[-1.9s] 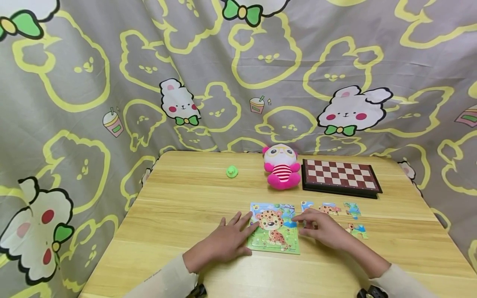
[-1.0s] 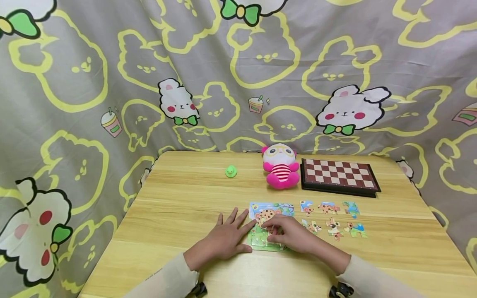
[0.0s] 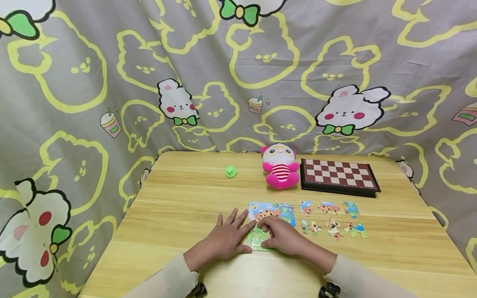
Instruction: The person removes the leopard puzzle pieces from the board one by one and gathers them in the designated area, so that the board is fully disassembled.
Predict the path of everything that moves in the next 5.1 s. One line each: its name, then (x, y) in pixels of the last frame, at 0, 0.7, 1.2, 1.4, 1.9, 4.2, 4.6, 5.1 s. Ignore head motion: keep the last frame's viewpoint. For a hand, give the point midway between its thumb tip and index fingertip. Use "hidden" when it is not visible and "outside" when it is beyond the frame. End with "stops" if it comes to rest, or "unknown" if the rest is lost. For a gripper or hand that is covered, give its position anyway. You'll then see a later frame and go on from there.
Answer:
green grass puzzle piece: (257, 238) (257, 237) (257, 237) (257, 236) (259, 236) (309, 246) (313, 252) (313, 253)
right hand: (259, 239) (259, 239) (258, 235) (259, 234) (260, 231) (309, 238) (313, 244) (312, 243)

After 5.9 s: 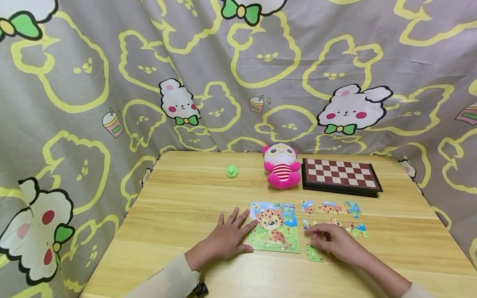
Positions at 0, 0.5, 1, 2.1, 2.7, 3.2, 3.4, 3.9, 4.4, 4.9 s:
leopard body puzzle piece: (276, 238) (276, 238) (276, 238) (276, 238) (274, 237) (274, 237) (273, 238) (273, 238) (277, 237) (291, 238)
right hand: (308, 240) (298, 237) (288, 236) (274, 239) (274, 240) (273, 239) (273, 238) (273, 234) (278, 233) (293, 233)

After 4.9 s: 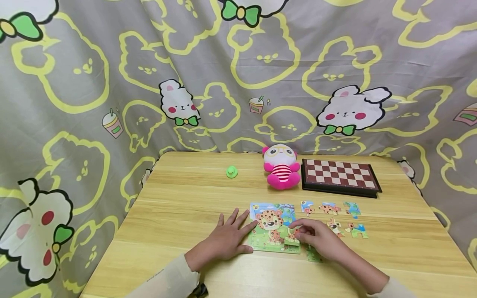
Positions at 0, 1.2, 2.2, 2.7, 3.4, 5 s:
leopard body puzzle piece: (291, 238) (338, 251) stops
right hand: (293, 233) (340, 247) (342, 249) (342, 248) (326, 239) (285, 239)

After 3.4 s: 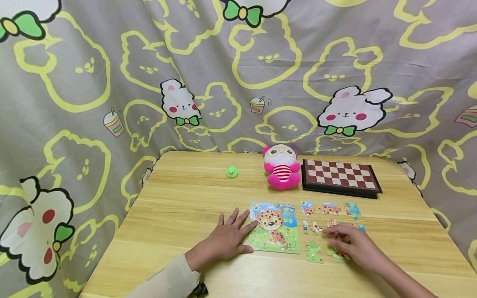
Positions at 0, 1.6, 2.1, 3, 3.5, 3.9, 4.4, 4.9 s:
green puzzle piece with leopard tail: hidden (290, 237) (289, 237) (289, 238) (294, 239) (304, 240) (324, 243) (342, 248)
right hand: (326, 239) (285, 239) (285, 238) (286, 234) (292, 234) (303, 234) (322, 236) (341, 241)

